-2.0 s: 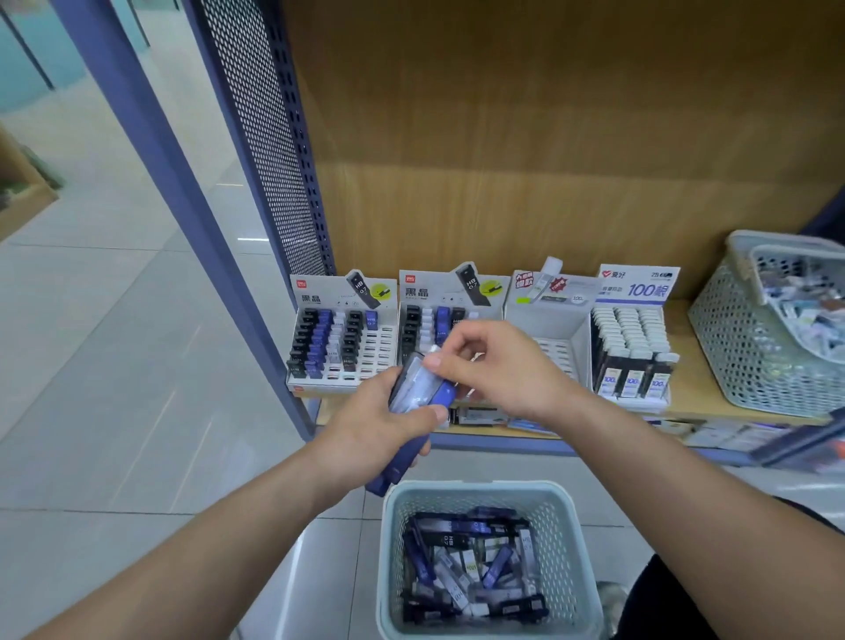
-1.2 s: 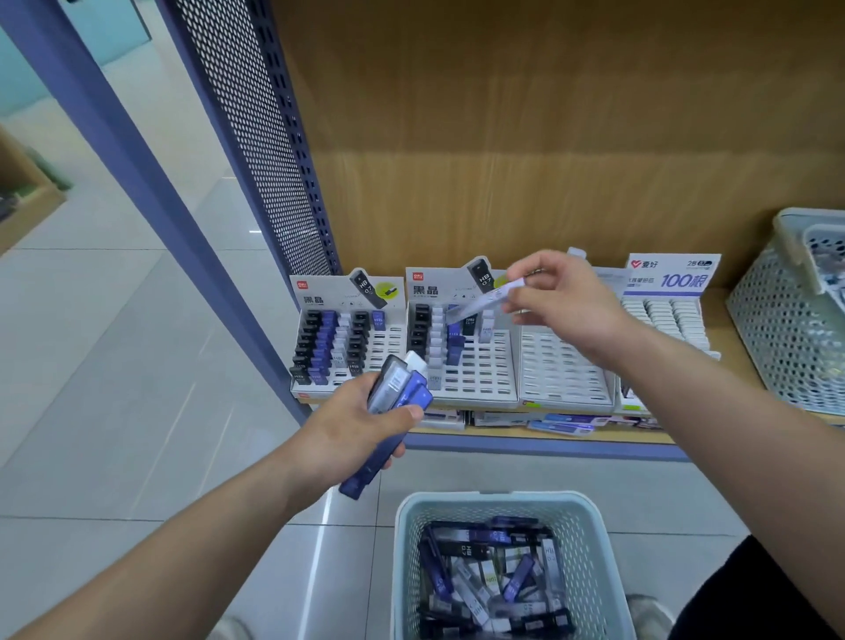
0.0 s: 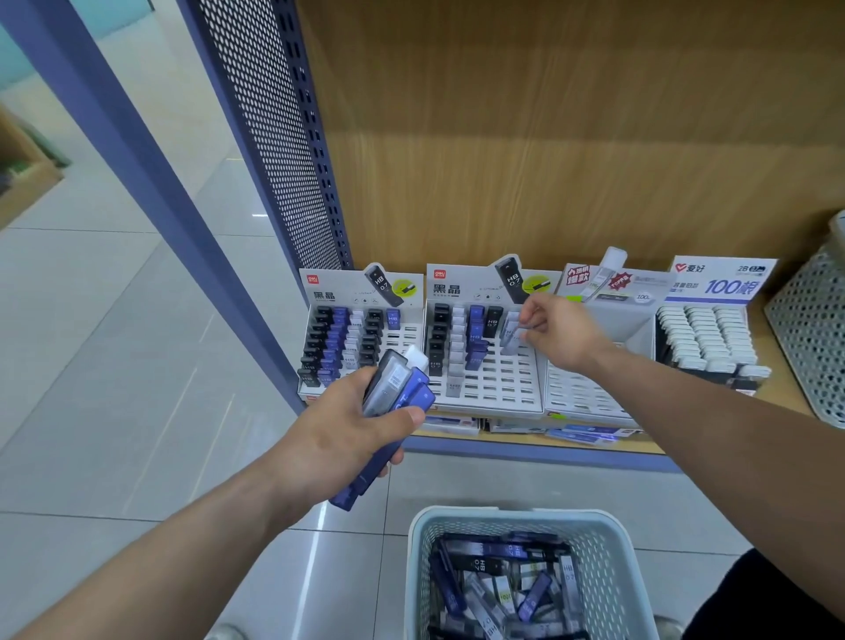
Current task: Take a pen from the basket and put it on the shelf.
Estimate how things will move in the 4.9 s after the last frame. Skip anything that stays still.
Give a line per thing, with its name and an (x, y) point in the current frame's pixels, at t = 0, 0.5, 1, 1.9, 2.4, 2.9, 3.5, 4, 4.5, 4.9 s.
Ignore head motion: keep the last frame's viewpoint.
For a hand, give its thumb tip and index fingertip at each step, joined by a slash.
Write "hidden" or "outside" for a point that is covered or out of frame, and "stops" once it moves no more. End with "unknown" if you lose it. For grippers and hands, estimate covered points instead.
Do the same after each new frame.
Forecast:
bunch of pencil lead cases: (389, 409) (390, 407) (428, 415) (410, 412) (405, 409) (378, 415) (374, 413) (374, 411) (392, 422) (389, 419)
blue pencil lead case: (409, 391) (411, 387) (449, 399) (520, 362) (531, 348) (489, 359) (479, 361) (473, 367) stops
white-capped pencil lead case: (415, 360) (415, 357) (457, 359) (440, 365) (434, 367) (406, 368) (402, 369) (403, 368) (423, 377) (426, 364)
blue pencil lead case: hidden hidden hidden (435, 395) (429, 394) (402, 396) (397, 397) (400, 396) (422, 409) (420, 405)
left hand: (419, 406)/(407, 403) (420, 404)/(408, 402) (468, 413)/(452, 404) (439, 400)/(429, 404) (433, 402)/(423, 403) (407, 406)/(397, 405) (402, 407)/(393, 406) (401, 405)/(393, 404) (422, 420)/(419, 414) (421, 410)/(418, 402)
right hand: (529, 335)/(524, 327) (488, 329)/(490, 332) (447, 379)/(474, 396) (535, 324)/(524, 319) (557, 341)/(541, 337) (506, 349)/(495, 344) (492, 351)/(480, 347) (443, 335)/(444, 345) (420, 368)/(414, 370) (434, 328)/(423, 337)

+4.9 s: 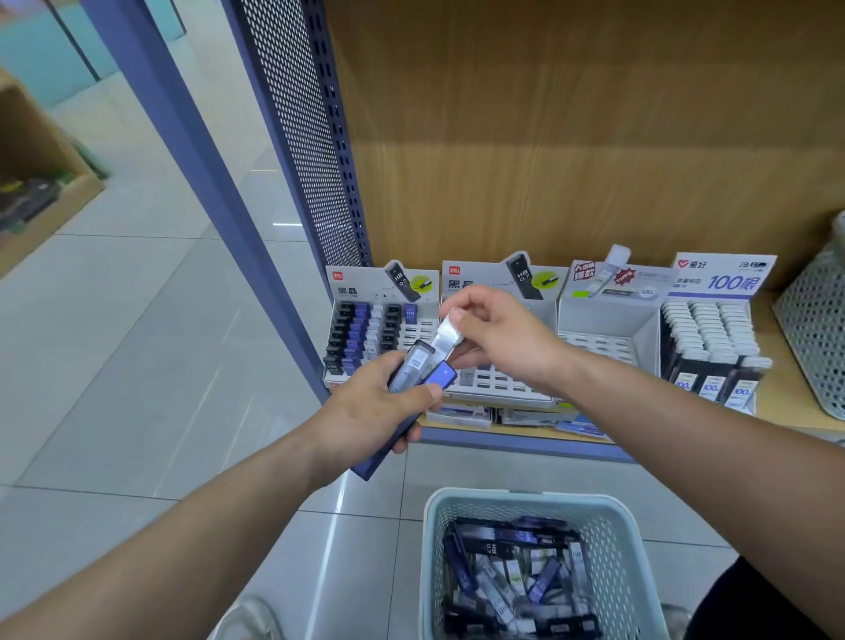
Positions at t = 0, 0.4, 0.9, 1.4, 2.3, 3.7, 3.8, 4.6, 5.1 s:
bunch of pencil lead cases: (409, 392) (405, 389) (422, 392) (407, 388) (461, 372) (444, 375) (450, 373) (464, 376) (420, 367)
white-capped pencil lead case: (442, 344) (457, 331) (554, 315) (534, 301) (587, 316) (579, 313) hidden hidden hidden
blue pencil lead case: (437, 380) (435, 379) (447, 381) (431, 376) (482, 366) (467, 370) (475, 367) (530, 363) (533, 332)
clear pencil lead case: hidden hidden hidden hidden (460, 358) (443, 362) (449, 359) (470, 358) (422, 358)
left hand: (438, 384)/(435, 378) (433, 380)/(431, 377) (445, 386)/(442, 404) (428, 379)/(425, 399) (480, 367)/(470, 384) (462, 375)/(460, 395) (470, 371)/(468, 386) (498, 372)/(501, 379) (435, 376)/(442, 375)
right hand: (450, 313)/(440, 321) (469, 306)/(464, 301) (560, 301)/(566, 288) (538, 280)/(531, 273) (594, 312)/(592, 308) (584, 308)/(584, 302) (571, 310)/(571, 311) (568, 330)/(571, 331) (543, 313)/(546, 311)

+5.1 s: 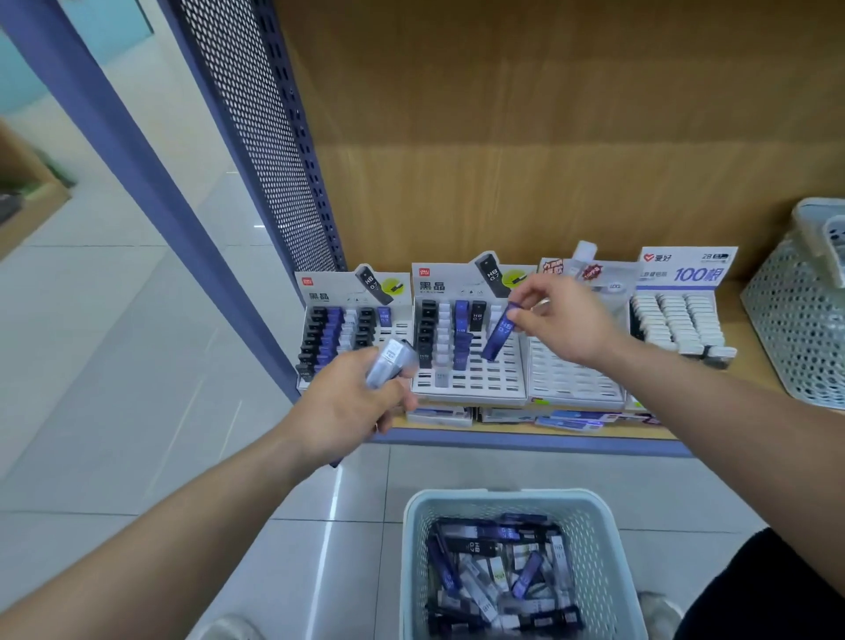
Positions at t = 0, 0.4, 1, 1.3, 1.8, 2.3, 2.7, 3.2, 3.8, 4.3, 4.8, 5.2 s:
bunch of pencil lead cases: (385, 373) (369, 373) (358, 376) (365, 373) (378, 388) (378, 384) (388, 384) (392, 383) (369, 380) (360, 381) (389, 388) hidden
blue pencil lead case: (500, 333) (465, 354) (459, 363) stops
clear pencil lead case: (387, 364) (369, 364) (359, 367) (365, 365) (395, 359) (437, 340) (484, 324) (512, 330) (499, 337) (491, 339) hidden hidden
black pencil lead case: hidden hidden hidden hidden hidden (387, 374) (396, 374) (399, 374) (375, 371) (367, 372) (399, 376) (439, 368)
left hand: (401, 382)/(408, 381) (384, 381)/(391, 379) (373, 383)/(382, 380) (378, 384)/(386, 382) (402, 390)/(409, 382) (400, 385)/(407, 385) (407, 385)/(413, 386) (410, 386)/(415, 387) (386, 382)/(393, 381) (376, 384)/(384, 382) (413, 386)/(420, 389) (426, 377)/(430, 380)
right hand: (511, 313)/(512, 311) (478, 347)/(480, 342) (467, 358)/(463, 357) (418, 331)/(417, 342) (414, 326)/(414, 334) (457, 305)/(463, 305) (498, 314)/(508, 289) (528, 322)/(526, 316) (521, 331)/(514, 327) (502, 330)/(497, 330) (414, 358)/(413, 352) (456, 356)/(457, 351)

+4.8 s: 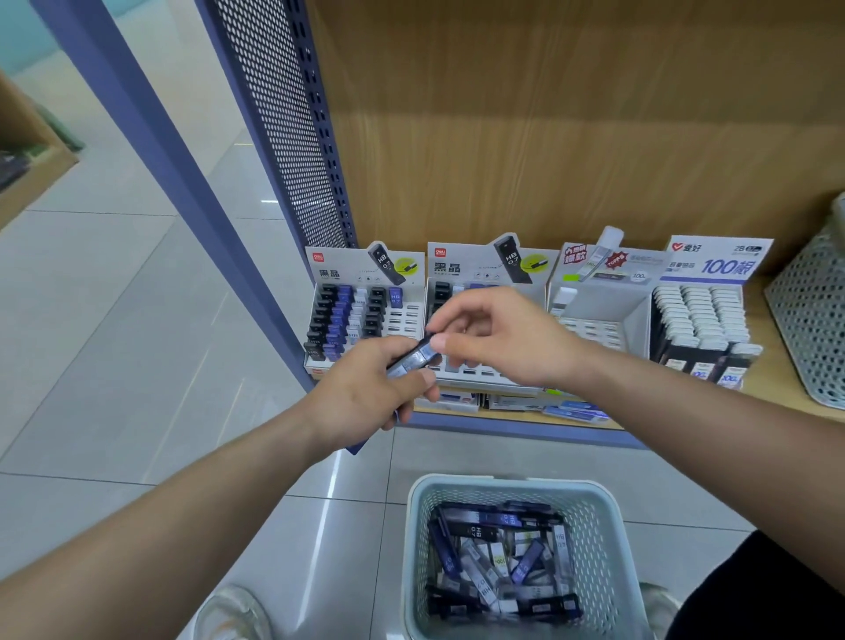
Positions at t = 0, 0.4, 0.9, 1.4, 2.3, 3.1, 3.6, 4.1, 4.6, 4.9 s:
black pencil lead case: (413, 359) (454, 353) (463, 344) (519, 302) (388, 321) (373, 348) (371, 346) stops
blue pencil lead case: hidden (387, 401) (393, 387) (393, 374) (327, 352) (271, 366) (350, 353) (483, 322) (483, 350) (480, 354)
left hand: (428, 371)/(434, 373) (441, 361)/(446, 365) (414, 381)/(432, 362) (406, 373)/(424, 354) (320, 375)/(337, 351) (251, 392)/(266, 373) (334, 376)/(344, 363) (385, 382)/(380, 361) (405, 383)/(400, 362) (403, 385)/(400, 361)
right hand: (431, 341)/(429, 335) (473, 341)/(475, 336) (482, 335)/(476, 307) (526, 288)/(520, 272) (400, 311)/(394, 301) (370, 345)/(362, 338) (357, 323)/(338, 324) (494, 293)/(491, 285) (493, 345)/(495, 338) (490, 351)/(493, 344)

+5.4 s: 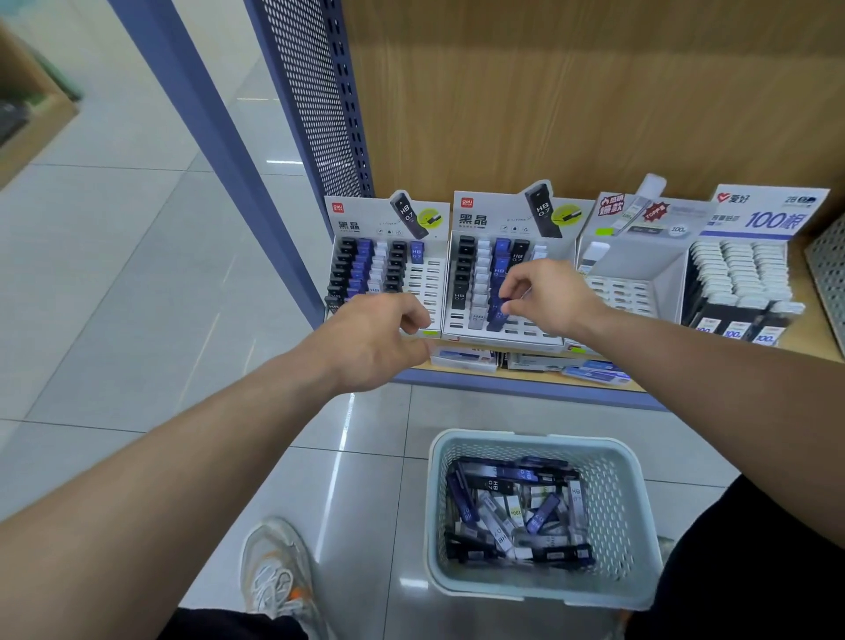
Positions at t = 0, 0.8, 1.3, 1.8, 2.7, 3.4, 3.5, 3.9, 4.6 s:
pale blue plastic basket: (540, 517) (540, 517) (536, 513) (527, 511) (526, 509) stops
left hand: (434, 341)/(426, 323) (489, 465)/(479, 433) (513, 533)/(501, 482) (504, 511)/(493, 456) (507, 525)/(493, 471) (521, 539)/(516, 482) (522, 537)/(519, 486) (517, 543)/(512, 482) (515, 547)/(510, 495)
right hand: (507, 311)/(506, 304) (602, 437)/(605, 408) (618, 497)/(625, 481) (616, 495)/(622, 486) (616, 496)/(622, 491) stops

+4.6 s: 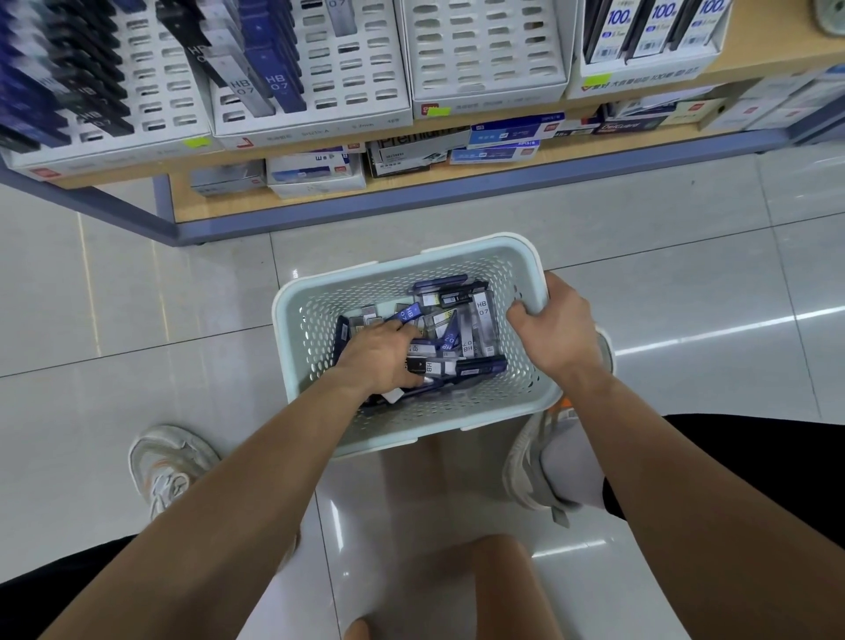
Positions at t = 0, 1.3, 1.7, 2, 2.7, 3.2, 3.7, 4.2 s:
bunch of mixed pencil lead cases: (403, 350) (410, 356) (408, 356) (406, 358) (402, 358) (376, 321) (373, 310) (139, 149)
white-capped pencil lead case: hidden (440, 333) (436, 321) (432, 318) (443, 325) (455, 321) (472, 320) (648, 127)
left hand: (423, 379)/(415, 327) (430, 363)/(413, 349) (433, 356)/(436, 340) (433, 355)/(430, 334) (433, 357)/(427, 338) (410, 314)/(401, 305) (424, 306)/(412, 291) (288, 148)/(234, 141)
right hand: (518, 300)/(525, 297) (526, 305)/(549, 273) (443, 331)/(432, 332) (428, 329)/(433, 339) (426, 332)/(443, 324) (443, 338)/(435, 333) (433, 329)/(431, 342) (583, 100)/(569, 83)

